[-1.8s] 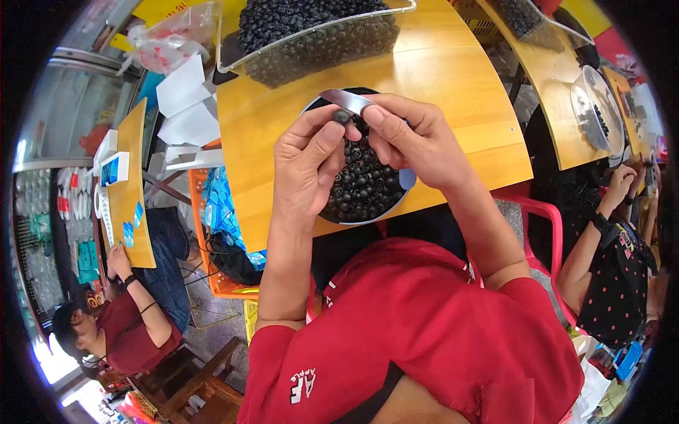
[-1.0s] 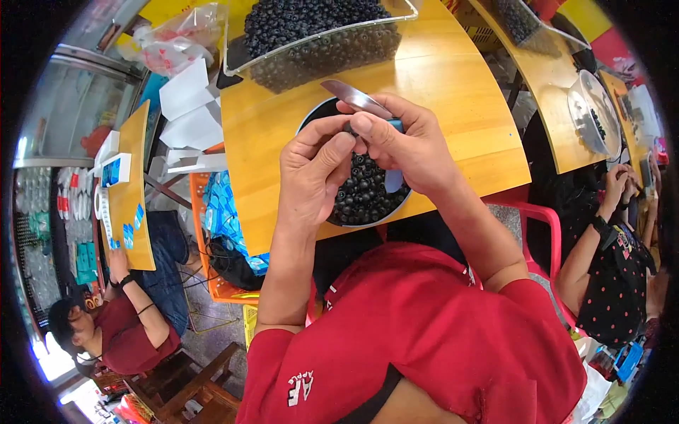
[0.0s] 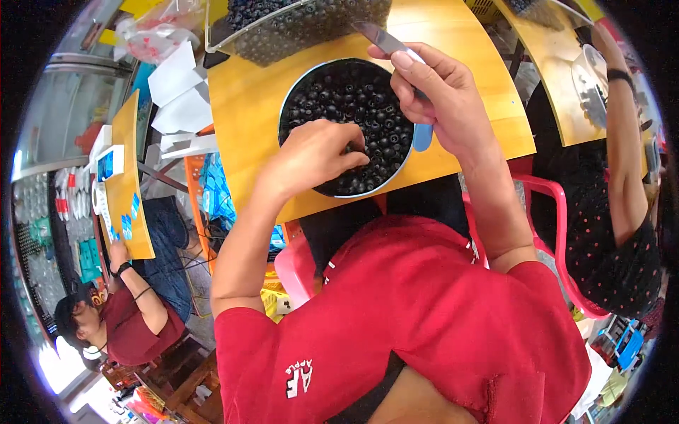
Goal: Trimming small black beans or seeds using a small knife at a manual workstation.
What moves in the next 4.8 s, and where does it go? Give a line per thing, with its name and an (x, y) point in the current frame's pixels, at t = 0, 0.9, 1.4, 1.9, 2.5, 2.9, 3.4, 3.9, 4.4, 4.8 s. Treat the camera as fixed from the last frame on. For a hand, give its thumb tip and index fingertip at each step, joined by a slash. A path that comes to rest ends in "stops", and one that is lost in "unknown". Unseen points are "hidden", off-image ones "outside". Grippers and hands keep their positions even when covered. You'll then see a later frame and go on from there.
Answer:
small knife with blue handle: (414, 61) (399, 76) (380, 86) (386, 82) (395, 79) (396, 74) (369, 86) (361, 79) (364, 75) (355, 78)
small round black seed: hidden hidden (332, 88) (343, 93) (357, 91) (356, 86) (334, 88) (334, 88) (341, 82) (327, 83)
left hand: (360, 157)/(354, 147) (356, 160)/(356, 152) (318, 90)/(332, 78) (346, 104)/(335, 84) (358, 103)/(356, 82) (355, 97)/(352, 78) (332, 95)/(334, 85) (327, 97)/(329, 85) (332, 93)/(339, 83) (315, 92)/(329, 82)
right hand: (402, 57)/(375, 53) (386, 70)/(362, 72) (356, 81)/(341, 73) (356, 79)/(344, 65) (372, 80)/(352, 72) (378, 69)/(355, 66) (366, 83)/(340, 68) (365, 76)/(346, 77) (377, 76)/(358, 80) (357, 81)/(341, 76)

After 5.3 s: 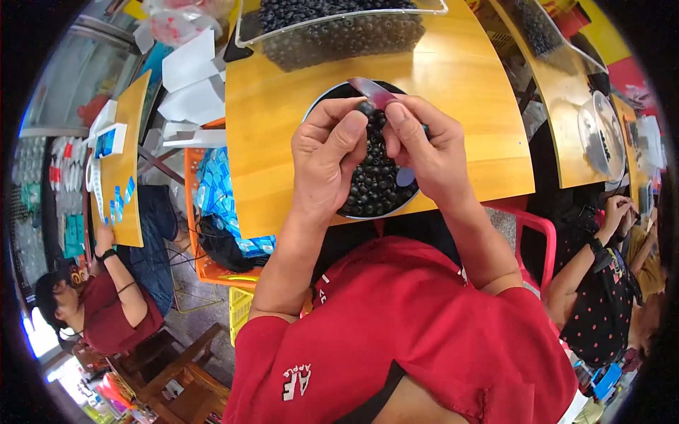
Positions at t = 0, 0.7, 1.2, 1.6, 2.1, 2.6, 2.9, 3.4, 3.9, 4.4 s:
small knife with blue handle: (398, 110) (396, 108) (394, 110) (397, 108) (400, 106) (416, 110) (405, 113) (401, 107) (404, 106) (388, 116)
small round black seed: (365, 109) (373, 118) (371, 120) (369, 111) (371, 106) (380, 116) (368, 113) (369, 121) (374, 119) (353, 116)
left hand: (354, 114)/(362, 101) (366, 124)/(368, 111) (366, 124)/(369, 112) (358, 116)/(367, 105) (360, 111)/(371, 101) (375, 123)/(373, 102) (362, 119)/(369, 107) (363, 126)/(367, 108) (376, 128)/(376, 113) (348, 121)/(355, 110)
right hand: (394, 111)/(376, 99) (395, 104)/(378, 113) (394, 103)/(379, 121) (398, 106)/(373, 106) (401, 105)/(375, 102) (397, 99)/(375, 92) (392, 106)/(367, 96) (388, 106)/(364, 97) (385, 104)/(370, 92) (392, 115)/(361, 94)

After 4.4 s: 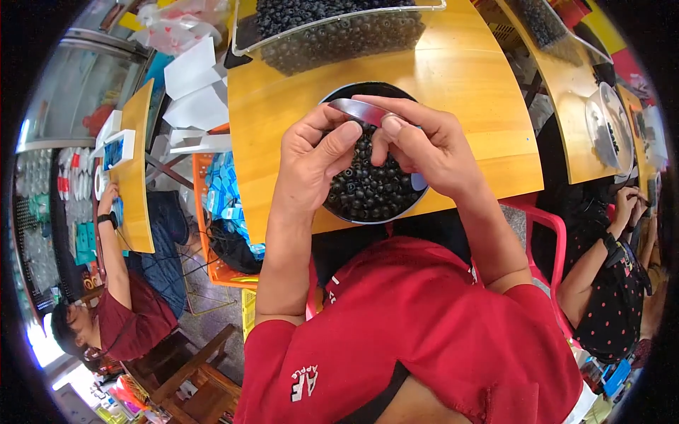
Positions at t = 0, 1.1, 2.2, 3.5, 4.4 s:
small knife with blue handle: (390, 121) (378, 110) (395, 124) (402, 111) (424, 99)
small round black seed: (355, 122) (343, 106) (361, 131) (354, 125) hidden
left hand: (351, 127)/(357, 115) (326, 115)/(348, 96) (351, 136)/(355, 125) (353, 137)/(353, 119) (204, 246)/(220, 249)
right hand: (395, 120)/(362, 99) (384, 110)/(353, 93) (393, 119)/(357, 99) (396, 111)/(368, 96) (424, 94)/(400, 86)

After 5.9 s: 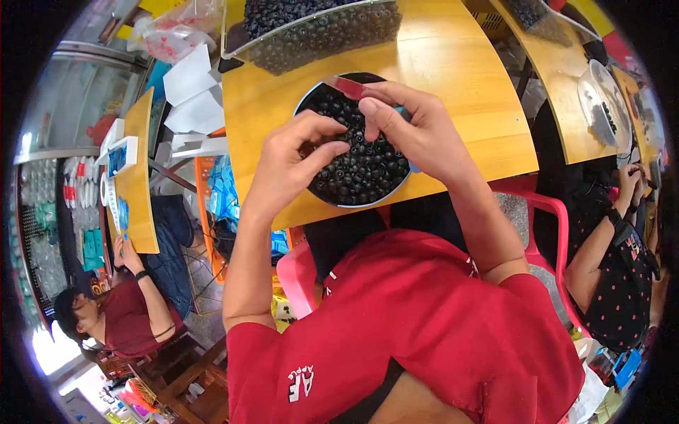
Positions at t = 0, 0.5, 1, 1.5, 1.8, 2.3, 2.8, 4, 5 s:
small knife with blue handle: (378, 103) (391, 102) (383, 115) (380, 107) (379, 104) (374, 103) (362, 103) (369, 101) (377, 91)
small round black seed: hidden (350, 129) (342, 126) (339, 118) (341, 112) (338, 114) (328, 104) (336, 97) (339, 90)
left hand: (341, 151)/(343, 137) (345, 143)/(348, 124) (339, 137)/(343, 119) (346, 128)/(341, 113) (343, 123)/(337, 104) (344, 121)/(341, 105) (324, 110)/(330, 100) (328, 103)/(333, 87) (330, 96)/(343, 88)
right hand: (371, 100)/(356, 92) (363, 106)/(350, 91) (351, 127)/(345, 105) (352, 108)/(343, 93) (353, 101)/(342, 89) (349, 101)/(339, 91) (357, 103)/(336, 82) (364, 96)/(341, 80) (369, 93)/(347, 74)

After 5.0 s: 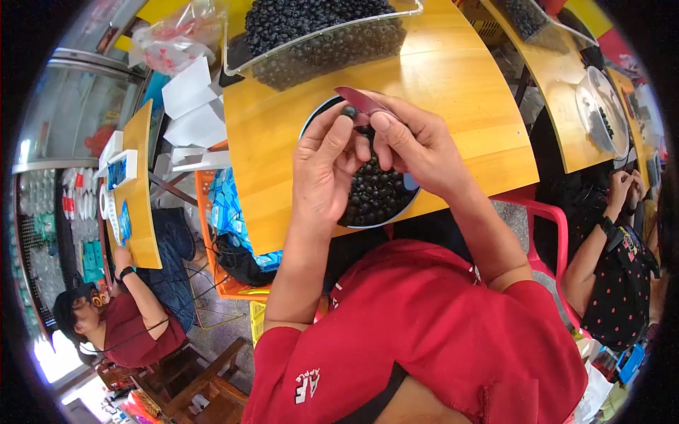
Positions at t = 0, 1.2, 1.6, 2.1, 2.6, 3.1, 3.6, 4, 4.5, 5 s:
small knife with blue handle: (386, 114) (376, 122) (371, 118) (379, 119) (386, 125) (366, 129) (365, 130) (367, 134) (436, 99) (441, 107)
small round black seed: (348, 112) (343, 125) (339, 124) (344, 131) (337, 135) (331, 133) (334, 140) (327, 137) hidden hidden
left hand: (339, 119)/(351, 110) (335, 137)/(340, 117) (332, 136)/(336, 111) (337, 142)/(341, 119) (329, 144)/(337, 119) (317, 145)/(324, 118) (317, 148)/(327, 126) (314, 143)/(331, 123) (299, 125)/(316, 110) (366, 164)/(362, 151)
right hand: (379, 117)/(356, 96) (373, 122)/(343, 114) (369, 118)/(342, 122) (354, 118)/(338, 107) (359, 130)/(345, 102) (363, 134)/(338, 118) (363, 131)/(332, 118) (360, 137)/(332, 122) (428, 98)/(400, 84) (432, 105)/(403, 92)

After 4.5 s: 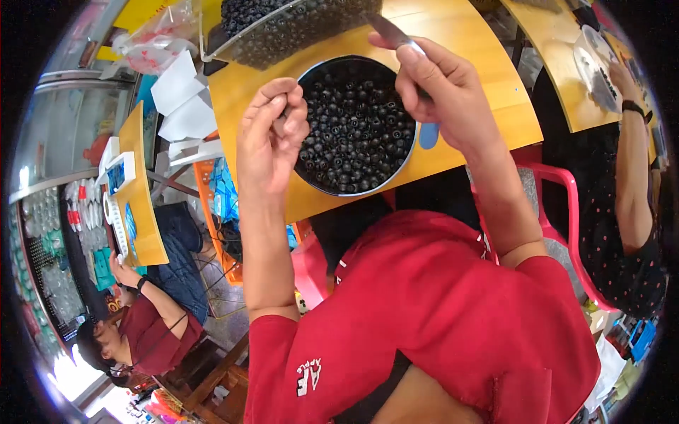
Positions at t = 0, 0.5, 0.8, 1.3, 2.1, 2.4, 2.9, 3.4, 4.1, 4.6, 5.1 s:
small knife with blue handle: (416, 53) (422, 61) (390, 86) (382, 78) (356, 91) (359, 93) (362, 87) (366, 85) outside outside outside
small round black seed: hidden hidden (351, 104) (346, 100) (330, 95) (334, 96) (385, 76) (435, 62) hidden hidden hidden
left hand: (278, 97)/(293, 81) (356, 132)/(350, 119) (358, 114)/(350, 101) (349, 107)/(346, 92) (327, 100)/(330, 92) (329, 101)/(332, 95) (325, 102)/(341, 96) (307, 98)/(323, 88) (309, 107)/(318, 100) (316, 114)/(326, 111) (336, 97)/(347, 96)
right hand: (406, 52)/(376, 43) (411, 58)/(380, 51) (362, 84)/(348, 71) (351, 82)/(336, 70) (355, 92)/(329, 68) (352, 97)/(327, 73) (352, 91)/(329, 84) (358, 85)/(335, 74) outside outside outside

